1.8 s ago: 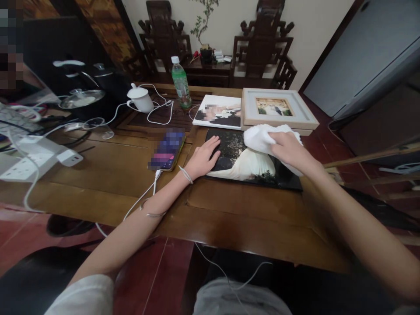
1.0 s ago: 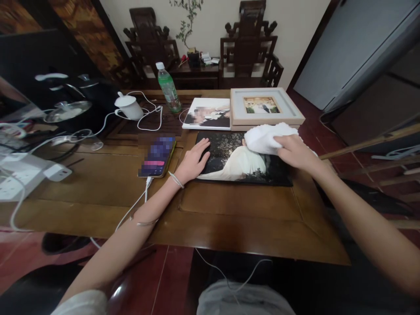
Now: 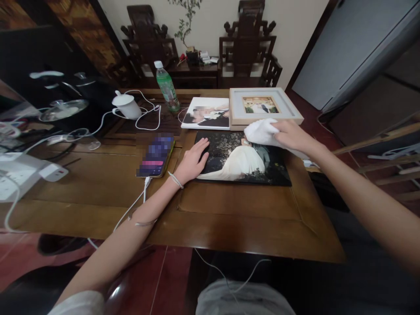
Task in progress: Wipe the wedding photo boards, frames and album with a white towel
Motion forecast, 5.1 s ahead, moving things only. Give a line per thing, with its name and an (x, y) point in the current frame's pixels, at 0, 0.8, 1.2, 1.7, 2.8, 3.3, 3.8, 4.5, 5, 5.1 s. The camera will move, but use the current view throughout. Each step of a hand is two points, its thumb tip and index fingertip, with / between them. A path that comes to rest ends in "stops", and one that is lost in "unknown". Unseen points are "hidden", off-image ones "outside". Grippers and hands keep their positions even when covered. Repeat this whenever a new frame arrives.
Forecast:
white towel: (266, 133) (276, 168) (260, 132) (272, 183) (262, 185) (241, 133) (246, 161) (231, 132) (240, 168) (242, 178)
right hand: (278, 136)/(276, 138) (286, 184)/(287, 187) (268, 136)/(266, 135) (280, 205)/(270, 212) (270, 210)/(255, 215) (248, 135)/(246, 135) (250, 176)/(245, 180) (234, 135)/(232, 134) (239, 187)/(229, 192) (243, 199)/(231, 204)

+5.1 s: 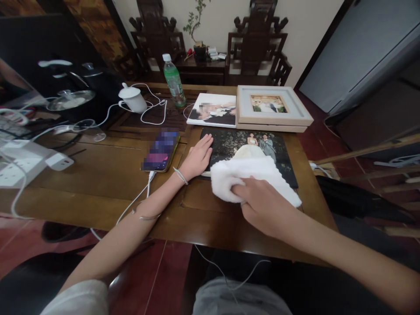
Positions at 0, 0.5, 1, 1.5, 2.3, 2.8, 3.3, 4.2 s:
white towel: (248, 178) (243, 137) (241, 170) (236, 132) (278, 135) (295, 188) (275, 136) (284, 180)
right hand: (249, 199)/(236, 203) (235, 145)/(227, 149) (251, 190)/(248, 194) (238, 134)/(233, 136) (285, 139)/(282, 137) (304, 215)/(309, 217) (287, 134)/(285, 138) (301, 201)/(305, 204)

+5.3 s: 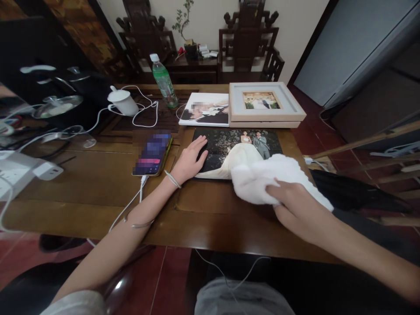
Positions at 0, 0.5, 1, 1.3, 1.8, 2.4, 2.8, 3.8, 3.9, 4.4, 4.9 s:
white towel: (272, 180) (251, 137) (257, 146) (261, 183) (237, 130) (247, 167) (234, 157) (235, 182) (234, 171) (221, 139) (241, 159)
left hand: (207, 151)/(209, 141) (207, 151)/(209, 141) (207, 151)/(210, 141) (208, 151)/(210, 141) (208, 151)/(210, 141) (208, 151)/(210, 141) (207, 151)/(210, 141) (205, 150)/(209, 141) (205, 150)/(210, 141) (188, 135)/(201, 130) (208, 149)/(210, 138)
right hand: (281, 201)/(278, 205) (258, 141)/(257, 141) (258, 159)/(256, 160) (270, 205)/(264, 211) (245, 132)/(243, 132) (247, 187)/(236, 191) (237, 168)/(233, 170) (235, 202)/(222, 206) (235, 186)/(226, 191) (214, 154)/(205, 158) (252, 171)/(248, 175)

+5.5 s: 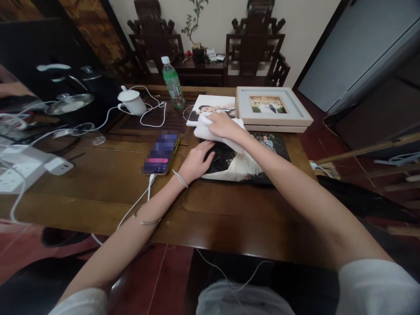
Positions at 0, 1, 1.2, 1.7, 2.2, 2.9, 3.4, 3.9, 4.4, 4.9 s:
white towel: (215, 130) (288, 188) (279, 167) (266, 134) (283, 191) (253, 134) (261, 190) (243, 135) (248, 152) (241, 156)
right hand: (215, 126)/(208, 129) (298, 216)/(304, 218) (294, 179)/(298, 180) (276, 137)/(274, 138) (296, 211)/(294, 218) (257, 139)/(255, 139) (266, 211)/(253, 217) (247, 135)/(245, 134) (248, 168)/(242, 170) (249, 156)/(248, 157)

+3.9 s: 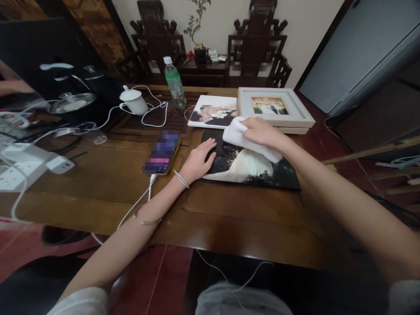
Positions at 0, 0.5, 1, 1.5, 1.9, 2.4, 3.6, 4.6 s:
white towel: (245, 136) (250, 153) (242, 157) (241, 141) (241, 178) (238, 136) (215, 129) (287, 188)
left hand: (216, 153)/(219, 145) (216, 153)/(219, 145) (214, 150)/(218, 140) (211, 151)/(217, 141) (211, 152)/(216, 142) (208, 141)/(215, 135) (216, 153)/(218, 144) (217, 153)/(219, 145)
right hand: (249, 136)/(247, 135) (249, 169)/(243, 171) (251, 157)/(249, 159) (233, 154)/(223, 155) (248, 191)/(241, 197) (231, 148)/(220, 149) (214, 128)/(207, 130) (299, 214)/(298, 220)

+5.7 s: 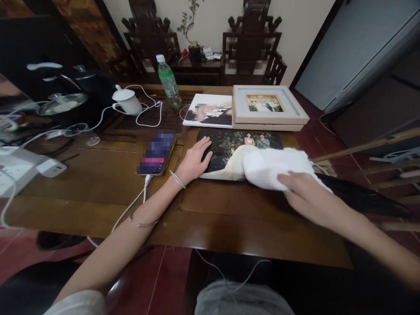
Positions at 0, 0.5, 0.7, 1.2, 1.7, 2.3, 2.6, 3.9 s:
white towel: (278, 168) (269, 149) (266, 132) (282, 181) (262, 141) (275, 179) (256, 172) (239, 145)
right hand: (289, 192)/(285, 197) (278, 158)/(276, 159) (273, 151)/(259, 148) (298, 204)/(273, 205) (278, 150)/(269, 153) (286, 202)/(264, 205) (277, 182)/(265, 191) (245, 154)/(231, 158)

